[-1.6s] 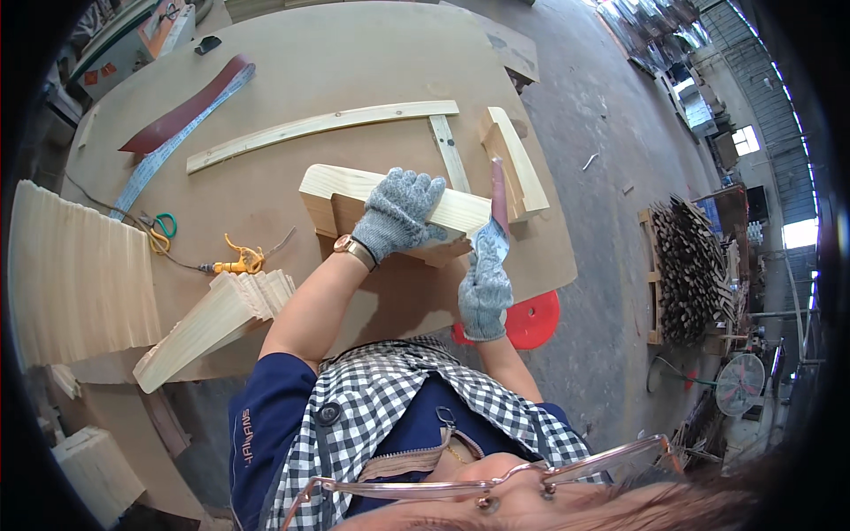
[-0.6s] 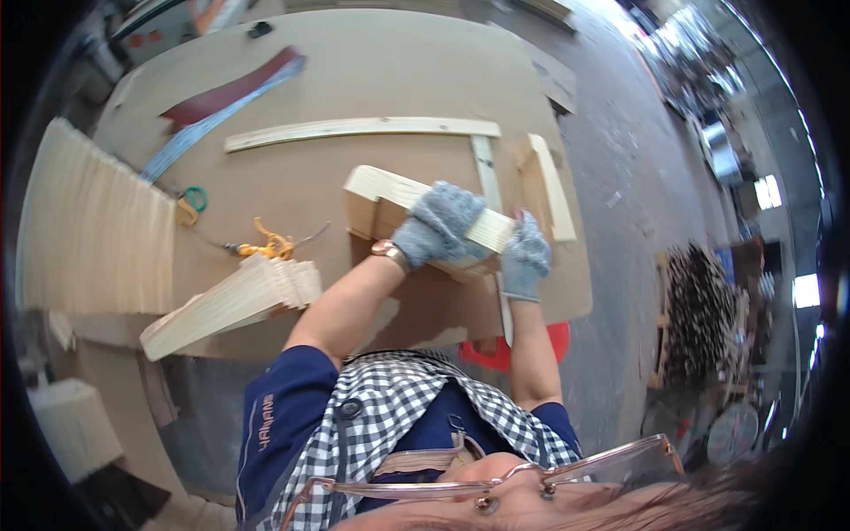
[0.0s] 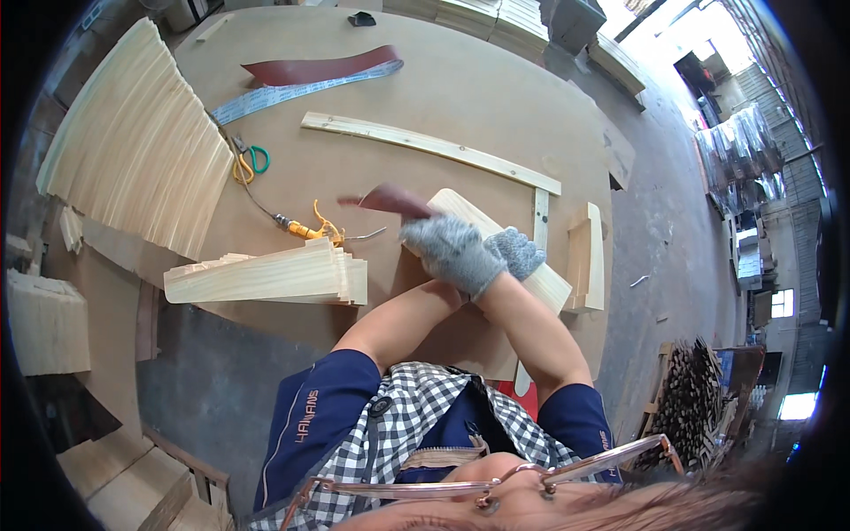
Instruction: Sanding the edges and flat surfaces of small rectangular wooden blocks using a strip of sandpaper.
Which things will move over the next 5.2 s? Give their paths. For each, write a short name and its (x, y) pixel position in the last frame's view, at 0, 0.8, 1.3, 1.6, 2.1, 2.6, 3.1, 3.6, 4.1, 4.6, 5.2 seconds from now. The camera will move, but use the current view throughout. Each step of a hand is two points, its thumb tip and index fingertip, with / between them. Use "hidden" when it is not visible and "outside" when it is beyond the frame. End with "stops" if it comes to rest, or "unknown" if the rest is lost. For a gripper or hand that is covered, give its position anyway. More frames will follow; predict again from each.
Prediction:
maroon sandpaper strip: (396, 202) (413, 169) (604, 258) (569, 286) (577, 282) (583, 265) (403, 181) (475, 203) (508, 177) (572, 244) (592, 278)
bunch of thin wooden pieces: (502, 248) (486, 242) (488, 242) (488, 239) (487, 244) (487, 240) (495, 253) (493, 238) (494, 240) (267, 243) hidden
left hand: (526, 281)/(532, 262) (514, 276)/(517, 248) (505, 277)/(504, 259) (523, 269)/(525, 245) (519, 300)/(518, 251) (527, 296)/(519, 257) (525, 273)/(523, 262) (538, 281)/(547, 256) (526, 280)/(537, 262) (305, 270)/(311, 207) (500, 283)/(536, 238)
right hand: (422, 252)/(412, 241) (429, 201)/(427, 195) (604, 297)/(609, 292) (573, 307)/(582, 300) (545, 298)/(554, 279) (548, 291)/(555, 274) (425, 207)/(413, 199) (502, 232)/(503, 213) (552, 242)/(560, 205) (547, 264)/(552, 252) (575, 312)/(589, 302)

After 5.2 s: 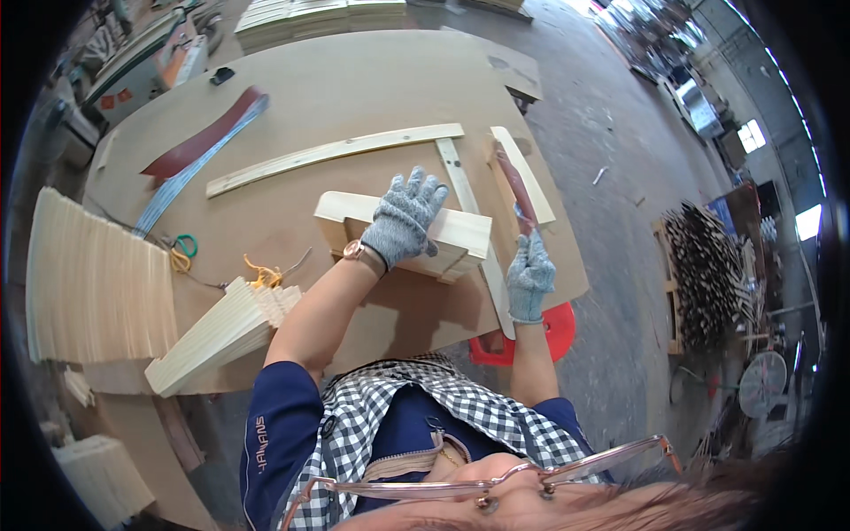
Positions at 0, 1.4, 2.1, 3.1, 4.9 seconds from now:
maroon sandpaper strip: (519, 196) (417, 183) (323, 256) (485, 203) (489, 213)
bunch of thin wooden pieces: (404, 219) (397, 219) (404, 214) (406, 215) (195, 334)
left hand: (431, 248)/(441, 189) (440, 242)/(442, 214) (446, 247)/(449, 222) (444, 256)/(441, 205) (229, 368)/(191, 315)
right hand: (520, 238)/(529, 221) (422, 193)/(416, 187) (386, 250)/(359, 237) (487, 236)/(491, 217) (479, 246)/(489, 224)

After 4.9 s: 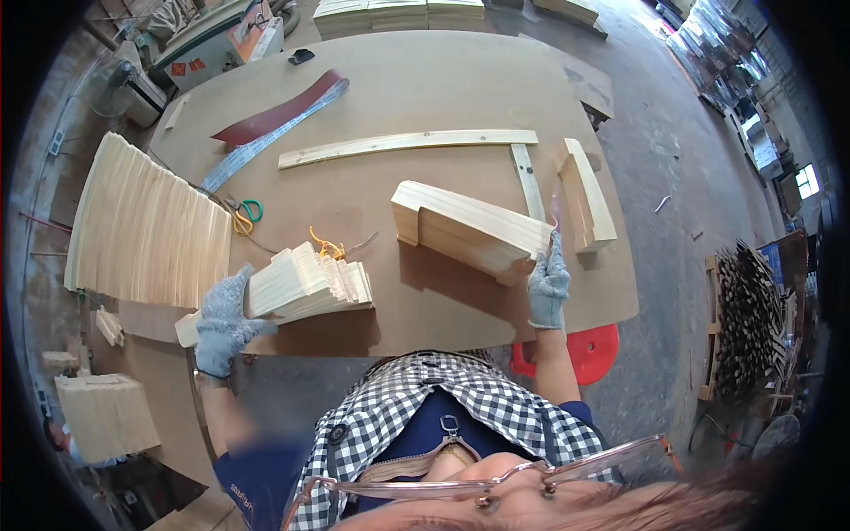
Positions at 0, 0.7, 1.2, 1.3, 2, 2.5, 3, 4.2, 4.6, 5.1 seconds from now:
maroon sandpaper strip: (555, 219) (565, 224) (572, 253) (586, 198) (397, 165) (452, 173) (424, 147) (587, 246) (578, 229) (544, 219)
left hand: (275, 331)/(247, 274) (507, 253)/(521, 217) (516, 253)/(523, 211) (518, 255)/(523, 211) (531, 247)/(529, 222) (530, 244)/(529, 226) (531, 241)/(529, 210) (497, 245)/(499, 199) (501, 220)/(490, 211) (507, 255)/(498, 210)
right hand: (541, 251)/(553, 231) (539, 229)/(542, 213) (572, 280)/(578, 263) (568, 244)/(576, 226) (417, 221)/(402, 211) (429, 212)/(425, 205) (435, 119)/(435, 120) (564, 298)/(571, 264) (562, 268)/(568, 247) (537, 257)/(545, 232)

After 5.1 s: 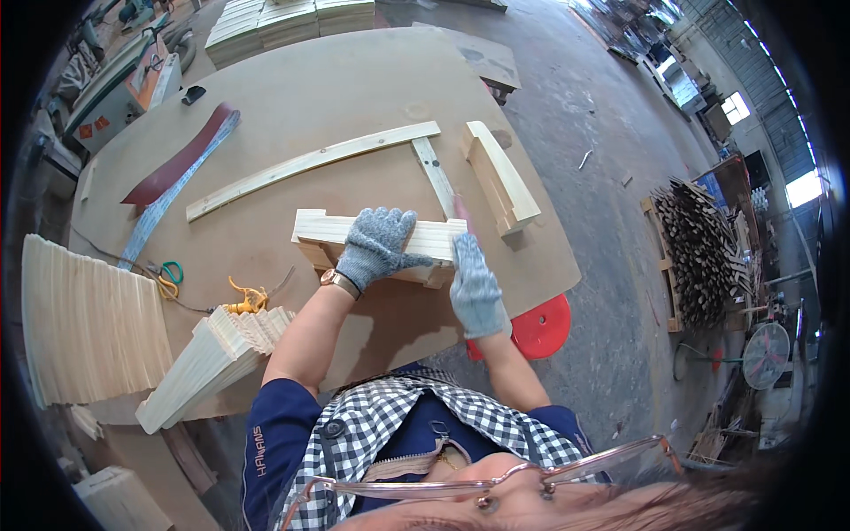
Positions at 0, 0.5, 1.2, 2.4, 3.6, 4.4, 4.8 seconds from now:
maroon sandpaper strip: (460, 216) (483, 196) (301, 181) (458, 182) (487, 229) (319, 193) (268, 213)
bunch of thin wooden pieces: (380, 234) (373, 230) (397, 232) (183, 367) hidden hidden hidden
bunch of thin wooden pieces: hidden hidden hidden (374, 217) (377, 237) (385, 231) (389, 232)
left hand: (428, 261)/(409, 216) (433, 257)/(415, 222) (425, 235)/(422, 227) (225, 381)/(180, 336) (418, 269)/(410, 221) (431, 244)/(423, 221) (421, 245)/(417, 227)
right hand: (460, 257)/(463, 230) (450, 242)/(443, 216) (315, 226)/(298, 222) (446, 225)/(437, 211) (457, 288)/(452, 260) (327, 210)/(306, 198) (311, 266)/(298, 263)

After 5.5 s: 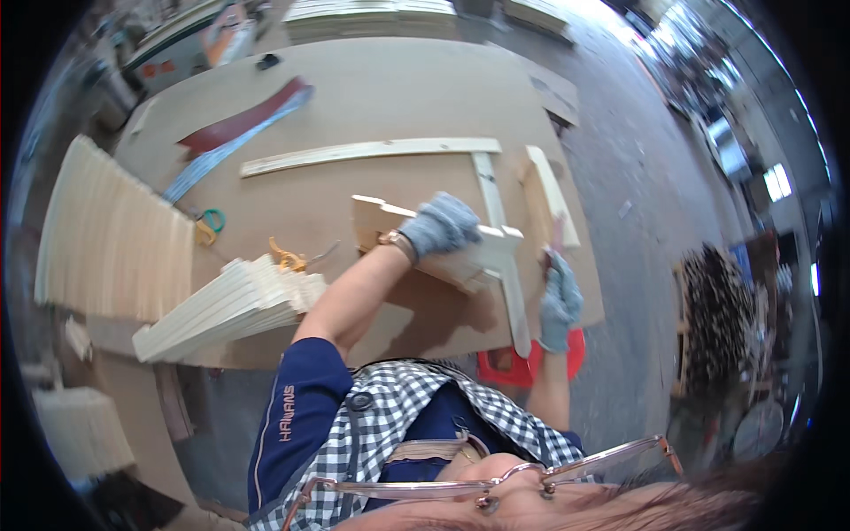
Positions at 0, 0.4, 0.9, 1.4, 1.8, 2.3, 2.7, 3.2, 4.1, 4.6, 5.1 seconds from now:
maroon sandpaper strip: (555, 239) (548, 223) (521, 228) (509, 178) (531, 210) (499, 255) (475, 251) (423, 231) (256, 284) (281, 255) (281, 255)
bunch of thin wooden pieces: (438, 226) (432, 229) (437, 230) (427, 230) (438, 233) (436, 228) (331, 205) (178, 311) hidden hidden hidden
stack of notched wooden pieces: (228, 307) (228, 307) (228, 307) (228, 307) (228, 307) (228, 307) (228, 307) (228, 307) (228, 307) (262, 298) (262, 298)
left hand: (472, 240)/(464, 235) (483, 266)/(476, 224) (486, 266)/(479, 225) (486, 271)/(477, 231) (485, 274)/(478, 229) (488, 265)/(471, 241) (366, 213)/(360, 196) (209, 326)/(184, 273) (125, 325)/(111, 311) (147, 320)/(162, 293) (148, 321)/(164, 291)
right hand: (552, 268)/(553, 253) (506, 251)/(510, 228) (512, 254)/(517, 234) (493, 246)/(491, 220) (535, 271)/(536, 249) (507, 297)/(512, 271) (524, 261)/(520, 232) (465, 268)/(460, 241) (375, 291)/(354, 283) (352, 264)/(348, 255) (373, 238)/(354, 235)

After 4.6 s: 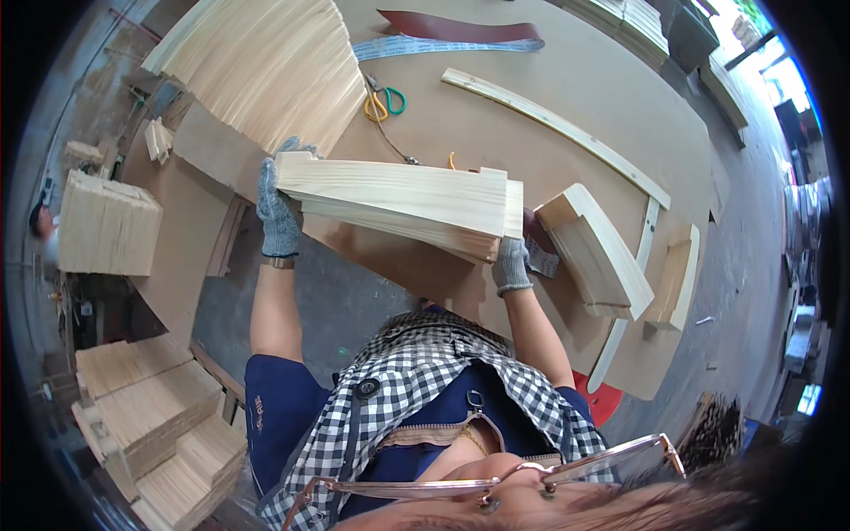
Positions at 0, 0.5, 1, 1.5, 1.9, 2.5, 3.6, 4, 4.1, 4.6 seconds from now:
stack of notched wooden pieces: (401, 203) (412, 206) (477, 242) (507, 265) (517, 271) (505, 286) (502, 283) (505, 275) (506, 263) (504, 257)
yellow air blow gun: (452, 162) (452, 162) (452, 162) (452, 162) (452, 162) (503, 224) (413, 128) stops
left hand: (262, 163)/(293, 143) (267, 165)/(299, 142) (346, 217)/(354, 209) (406, 266)/(413, 258) (468, 293)/(476, 281) (458, 206)/(465, 199) (388, 233)/(390, 224) (416, 266)/(424, 264) (418, 267)/(426, 263) (404, 254)/(405, 241)
right hand: (500, 221)/(496, 209) (545, 215)/(522, 198) (647, 272)/(628, 219) (558, 319)/(626, 230) (519, 323)/(546, 239) (498, 344)/(529, 254) (502, 340)/(532, 249) (510, 329)/(537, 238) (515, 311)/(540, 225) (516, 305)/(540, 224)

